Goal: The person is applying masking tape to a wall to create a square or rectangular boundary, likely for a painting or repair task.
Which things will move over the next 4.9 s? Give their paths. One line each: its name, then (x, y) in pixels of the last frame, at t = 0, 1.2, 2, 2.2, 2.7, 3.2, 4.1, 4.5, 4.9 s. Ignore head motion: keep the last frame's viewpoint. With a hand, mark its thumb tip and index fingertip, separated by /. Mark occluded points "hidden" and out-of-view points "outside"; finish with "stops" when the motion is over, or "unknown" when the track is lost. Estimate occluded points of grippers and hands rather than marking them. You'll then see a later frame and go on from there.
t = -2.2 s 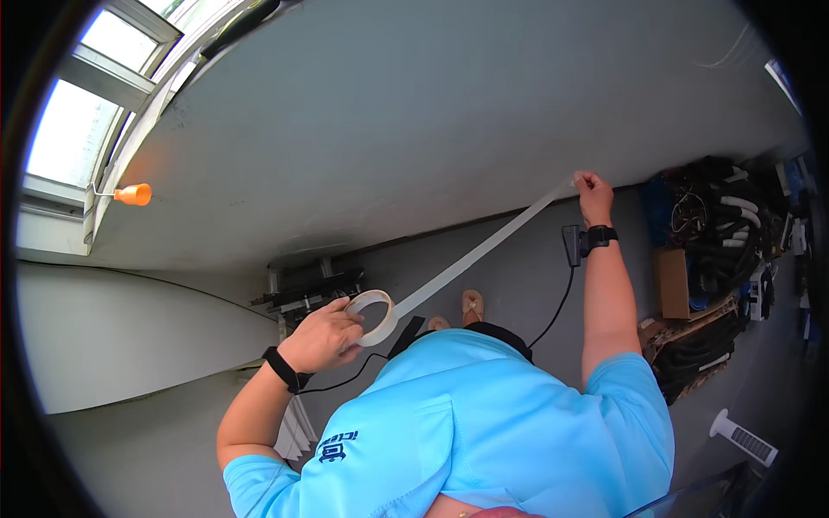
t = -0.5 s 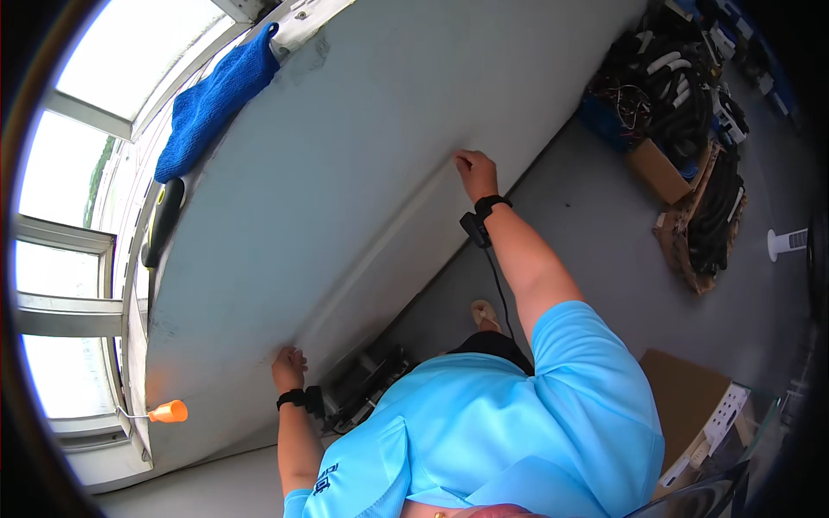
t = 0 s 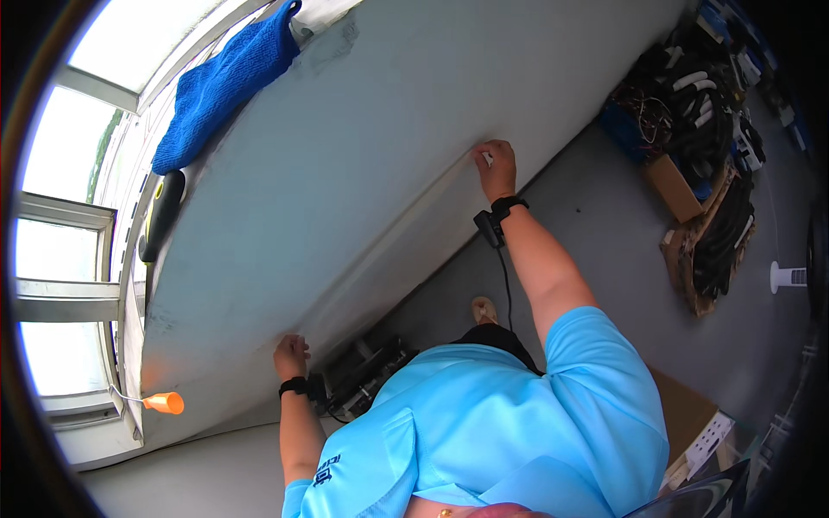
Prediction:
roll of masking tape: (304, 354) (306, 339) (308, 343) (309, 343) (316, 322) hidden hidden hidden (311, 335)
long strip of masking tape: (386, 236) (378, 238) (383, 232) (371, 242) (362, 245) (359, 254) (367, 248) (367, 246) (358, 258)
left hand: (300, 339)/(301, 339) (298, 324)/(304, 331) (294, 321)/(304, 330) (295, 319)/(305, 327) (304, 308)/(314, 317) (307, 308)/(314, 309) (306, 319)/(308, 316) (304, 315)/(309, 317) (299, 317)/(302, 317)
right hand: (476, 154)/(478, 150) (485, 143)/(490, 140) (496, 148)/(505, 143) (486, 179)/(491, 176) (348, 299)/(349, 295) (308, 311)/(303, 310) (311, 314)/(308, 313) (312, 313)/(310, 311) (420, 231)/(421, 221)

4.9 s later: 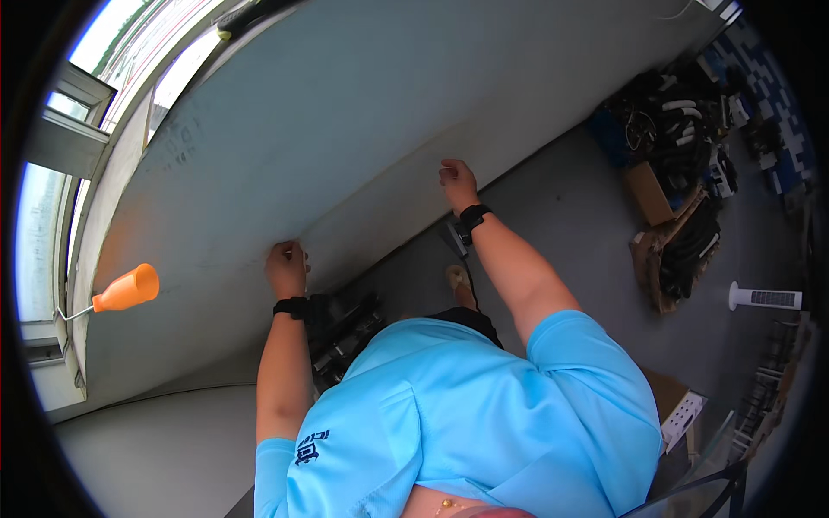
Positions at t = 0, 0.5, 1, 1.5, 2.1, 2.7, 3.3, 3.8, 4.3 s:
roll of masking tape: (304, 265) (290, 283) (291, 287) (302, 263) (311, 259) (326, 266) (328, 368) (325, 395) (315, 383)
long strip of masking tape: (386, 174) (405, 158) (410, 153) (391, 170) (399, 163) (403, 160) (385, 171) (393, 164) (393, 164)
left hand: (296, 241)/(296, 244) (280, 257)/(277, 259) (279, 257)/(277, 262) (292, 249)/(294, 253) (302, 249)/(301, 250) (306, 246)/(309, 247) (307, 357)/(309, 356) (301, 388)/(305, 388) (300, 381)/(295, 374)
right hand: (436, 171)/(437, 162) (471, 134)/(480, 121) (502, 120)/(506, 109) (350, 223)/(346, 219) (309, 239)/(304, 239) (314, 242)/(314, 241) (315, 236)/(302, 233) (317, 243)/(307, 235) outside/(540, 517)

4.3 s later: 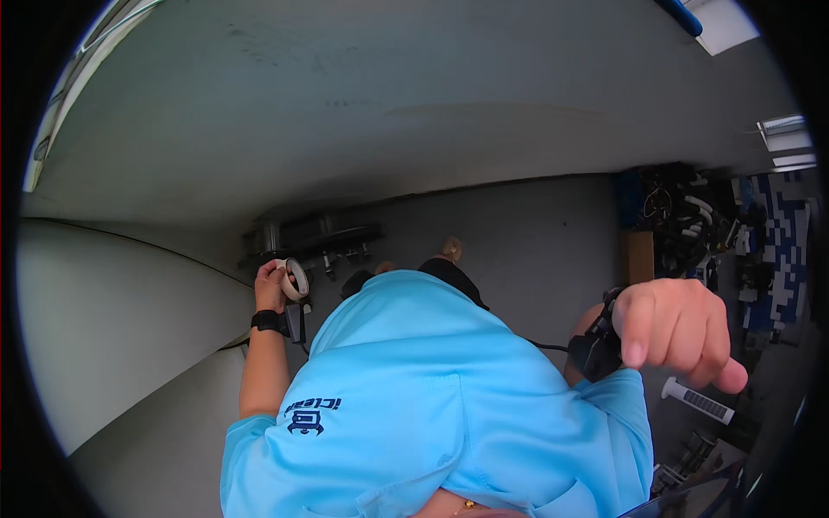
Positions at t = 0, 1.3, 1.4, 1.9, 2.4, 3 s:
roll of masking tape: (294, 278) (472, 276) (507, 296) (519, 322) (509, 316) (475, 298)
left hand: (280, 270)/(277, 262) (476, 275)/(470, 258) (508, 300)/(507, 284) (527, 320)/(526, 302) (515, 315)/(512, 297) (461, 276)/(458, 277)
right hand: (739, 354)/(672, 361) (746, 427)/(710, 440) (732, 377)/(703, 382) (525, 305)/(522, 296) (511, 298)/(512, 296) (483, 317)/(481, 299)

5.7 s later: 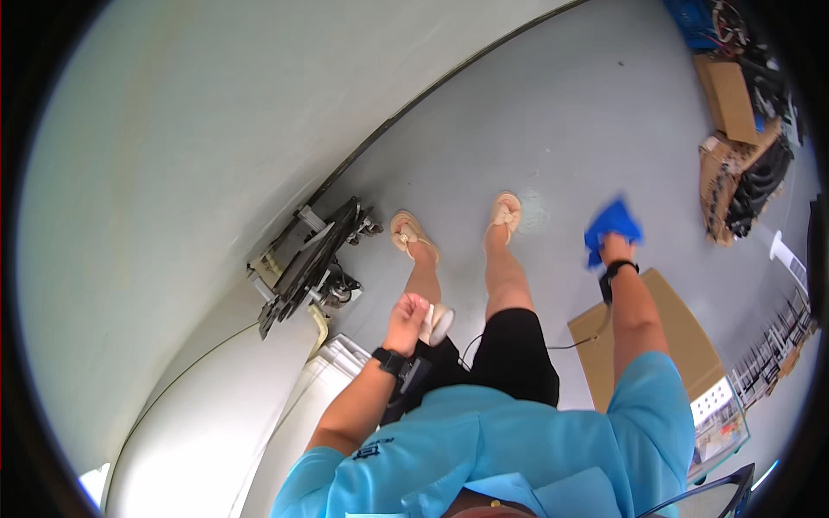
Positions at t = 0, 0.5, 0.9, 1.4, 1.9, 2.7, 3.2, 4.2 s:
roll of masking tape: (438, 324) (365, 310) (326, 322) (261, 357) (285, 423) (239, 490) (268, 443) (373, 407)
blue cloth: (611, 228) (706, 309) (693, 316) hidden hidden hidden hidden hidden
left hand: (426, 299)/(425, 302) (342, 279)/(341, 275) (294, 290)/(295, 284) (206, 340)/(208, 333) (252, 430)/(252, 426) (213, 491)/(208, 487) (213, 452)/(198, 434) (275, 425)/(268, 440)
right hand: (613, 238)/(616, 231) (708, 320)/(713, 313) (688, 354)/(693, 348) unknown

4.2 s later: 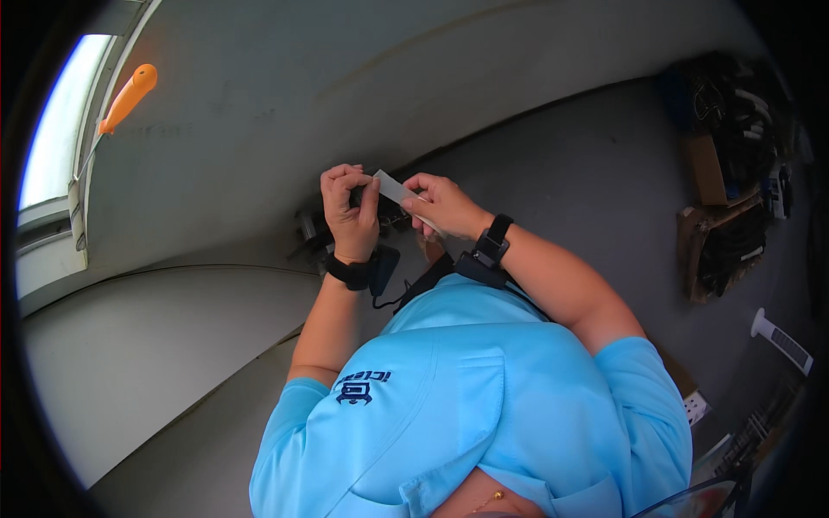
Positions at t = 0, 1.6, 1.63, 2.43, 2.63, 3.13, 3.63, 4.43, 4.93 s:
roll of masking tape: (426, 220) hidden hidden (473, 133) (431, 116) (366, 120) (369, 113) (365, 110) (361, 117)
left hand: (375, 182)/(369, 181) (390, 346)/(391, 338) (389, 346)/(390, 339) (399, 325)/(401, 320) (401, 312)/(408, 309) (342, 135)/(328, 113) (348, 81)/(342, 80) (319, 61)/(313, 62) (316, 59)/(310, 64)
right hand: (404, 203)/(402, 204) (597, 405)/(596, 407) (595, 414)/(595, 417) (487, 124)/(485, 122) (447, 113)/(434, 113) (369, 99)/(362, 100) (364, 96)/(356, 90) (356, 110)/(354, 113) (354, 113)/(347, 115)

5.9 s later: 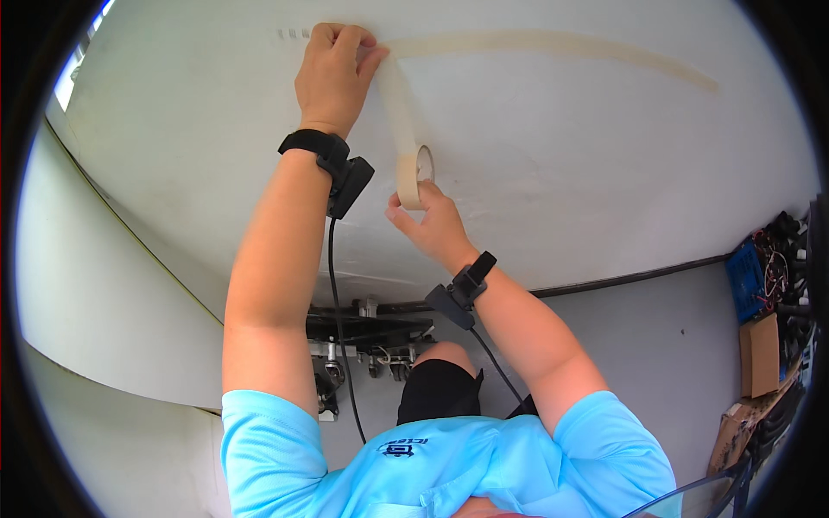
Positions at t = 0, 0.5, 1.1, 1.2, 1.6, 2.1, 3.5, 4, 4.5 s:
roll of masking tape: (416, 177) (418, 218) (426, 237) (428, 240) (437, 252) (441, 287) (425, 258) (425, 258) (434, 259)
left hand: (380, 53)/(367, 47) (375, 47)/(367, 39) (374, 42)/(363, 35) (374, 43)/(364, 35) (373, 45)/(363, 37) (375, 51)/(366, 39) (361, 55)/(350, 47) (364, 53)/(353, 43) (367, 84)/(378, 61)
right hand: (396, 202)/(402, 196) (404, 206)/(406, 213) (409, 249)/(417, 250) (411, 252)/(419, 252) (422, 272)/(432, 267) (435, 277)/(430, 294) (428, 239)/(422, 262) (429, 238)/(421, 259) (433, 237)/(426, 255)

